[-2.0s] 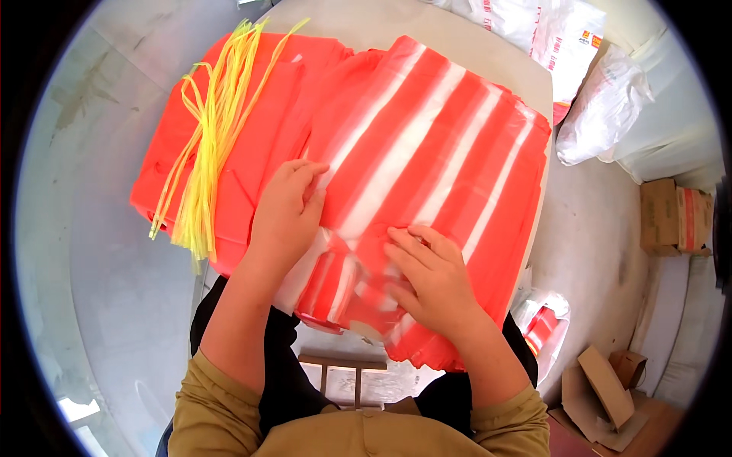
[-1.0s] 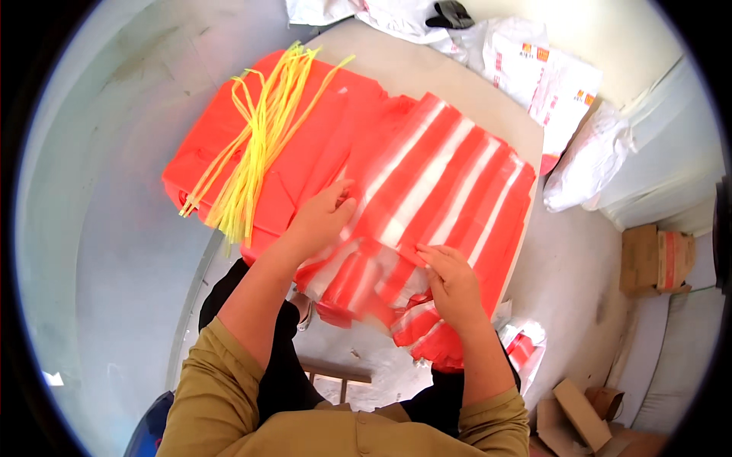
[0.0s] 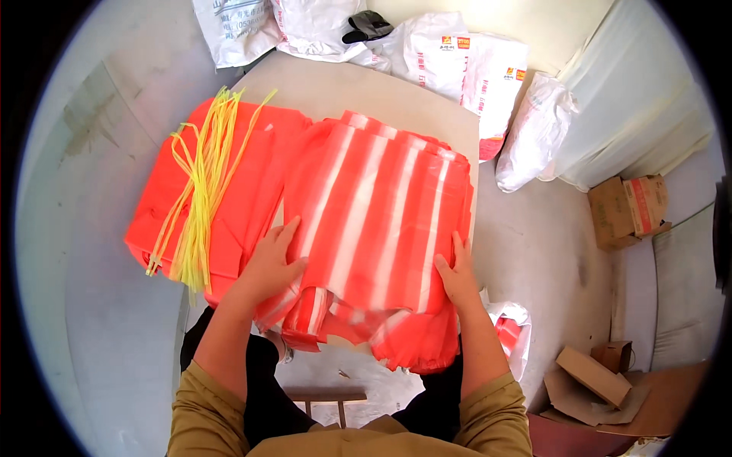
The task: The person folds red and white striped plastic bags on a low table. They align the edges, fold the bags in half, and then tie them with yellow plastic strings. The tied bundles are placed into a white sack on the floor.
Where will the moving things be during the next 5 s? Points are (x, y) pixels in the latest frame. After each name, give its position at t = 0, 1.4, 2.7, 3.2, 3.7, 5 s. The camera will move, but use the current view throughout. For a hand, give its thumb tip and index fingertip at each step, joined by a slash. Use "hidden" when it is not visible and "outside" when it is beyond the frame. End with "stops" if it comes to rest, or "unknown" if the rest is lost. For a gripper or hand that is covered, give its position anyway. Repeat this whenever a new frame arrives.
left hand: (302, 262)/(293, 220) (309, 271)/(305, 234) (300, 309)/(303, 256) (331, 275)/(338, 251) (346, 272)/(350, 252) (358, 286)/(370, 272)
right hand: (435, 258)/(455, 231) (379, 287)/(380, 272) (388, 297)/(388, 294) (386, 330)/(378, 326) (383, 324)/(379, 319) (461, 268)/(464, 252)

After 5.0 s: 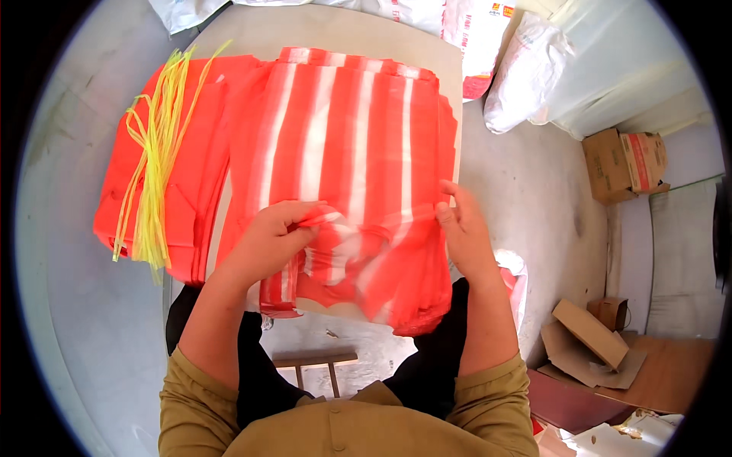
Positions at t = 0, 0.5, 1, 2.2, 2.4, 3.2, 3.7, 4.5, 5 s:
left hand: (313, 231)/(328, 213) (310, 219)/(321, 219) (305, 214)/(319, 212) (310, 256)/(332, 240) (313, 257)/(333, 241) (311, 259)/(333, 244) (323, 258)/(333, 241) (336, 224)/(339, 218) (331, 216)/(339, 207)
right hand: (440, 205)/(443, 186) (441, 207)/(441, 188) (438, 200)/(433, 181) (403, 257)/(375, 233) (388, 248)/(366, 221) (364, 222)/(362, 184) (365, 216)/(368, 185) stops

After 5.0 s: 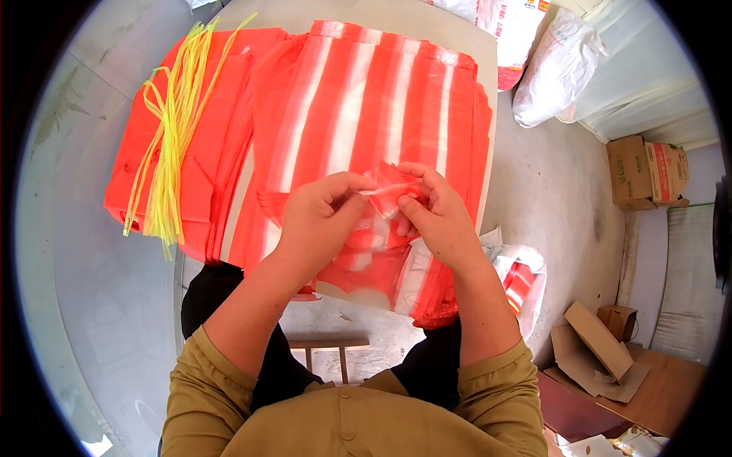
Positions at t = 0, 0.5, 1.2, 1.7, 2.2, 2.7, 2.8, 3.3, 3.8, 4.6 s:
left hand: (360, 197)/(369, 188) (358, 190)/(367, 179) (368, 200)/(364, 166) (377, 205)/(377, 172) (400, 250)/(397, 168) (369, 217)/(378, 160) (365, 213)/(373, 159) (368, 222)/(374, 161) (366, 211)/(377, 177) (377, 220)/(380, 204)
right hand: (401, 198)/(396, 170) (402, 200)/(396, 172) (400, 207)/(400, 173) (407, 217)/(406, 175) (407, 238)/(395, 189) (405, 223)/(400, 181) (401, 222)/(399, 184) (387, 211)/(389, 184) (395, 213)/(391, 199) (397, 207)/(393, 198)

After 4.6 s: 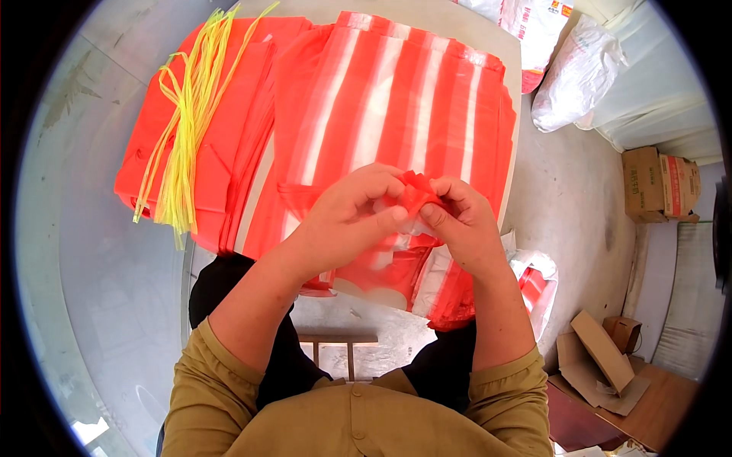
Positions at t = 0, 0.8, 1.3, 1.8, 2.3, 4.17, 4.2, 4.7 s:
left hand: (403, 218)/(405, 202) (369, 234)/(374, 206) (368, 250)/(377, 235) (356, 255)/(368, 247) (370, 235)/(375, 224) (379, 203)/(376, 195) (379, 202)/(376, 195) (362, 221)/(375, 198)
right hand: (421, 206)/(418, 196) (435, 188)/(430, 169) (406, 197)/(399, 179) (389, 208)/(382, 189) (395, 210)/(376, 170) (407, 216)/(402, 202) (404, 222)/(399, 207) (399, 237)/(392, 212)

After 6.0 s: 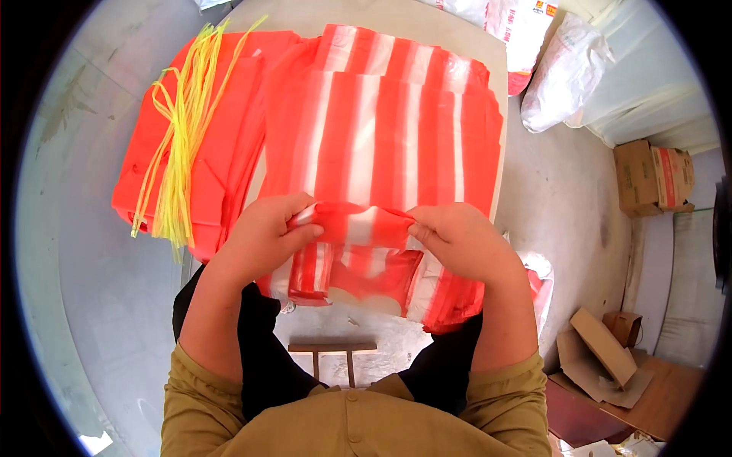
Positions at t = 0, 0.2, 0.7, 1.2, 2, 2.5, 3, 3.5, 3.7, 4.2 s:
bunch of red and white striped plastic bags: (377, 158) (379, 158) (378, 156) (385, 159) (386, 164) (388, 166) (388, 164) (387, 168) (391, 188) (384, 188)
left hand: (311, 234)/(316, 214) (313, 228)/(311, 213) (314, 199)/(309, 198) (296, 201)/(288, 208) (289, 211)/(282, 203) (296, 236)/(303, 204) (291, 229)/(308, 196) (286, 215)/(294, 202) (287, 201)/(294, 199) (282, 180)/(286, 180)
right hand: (416, 230)/(424, 229) (416, 222)/(424, 224) (456, 224)/(456, 215) (458, 221)/(467, 230) (466, 217)/(464, 214) (472, 236)/(470, 216) (472, 249)/(459, 229) (488, 233)/(480, 222) (490, 219)/(487, 212) (477, 178)/(481, 158)

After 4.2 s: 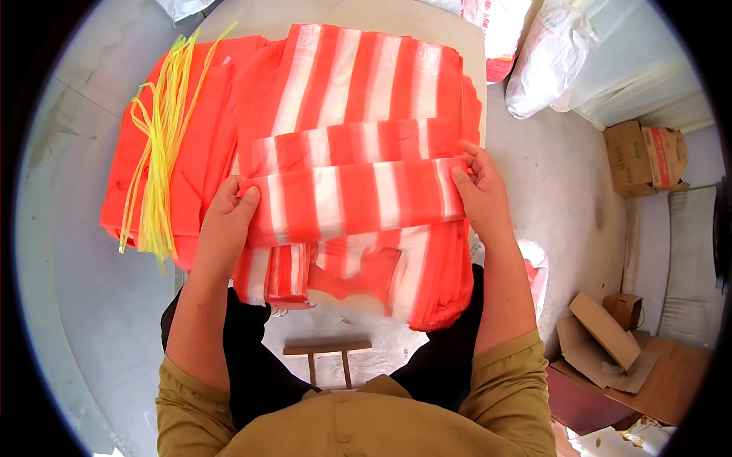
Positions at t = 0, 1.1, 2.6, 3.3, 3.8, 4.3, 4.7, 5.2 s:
bunch of red and white striped plastic bags: (357, 186) (351, 179) (353, 185) (366, 173) (371, 190) stops
left hand: (254, 186)/(259, 186) (300, 234)/(312, 189) (324, 209)/(340, 165) (298, 193)/(310, 164) (355, 242)/(334, 175) (364, 243)/(344, 170) (374, 252)/(363, 175) (374, 252)/(376, 196)
right hand: (454, 168)/(458, 147) (411, 215)/(386, 180) (383, 214)/(363, 170) (461, 180)/(454, 156) (389, 174)/(415, 140) (383, 186)/(386, 160) (373, 187)/(371, 175) (361, 183)/(350, 160)

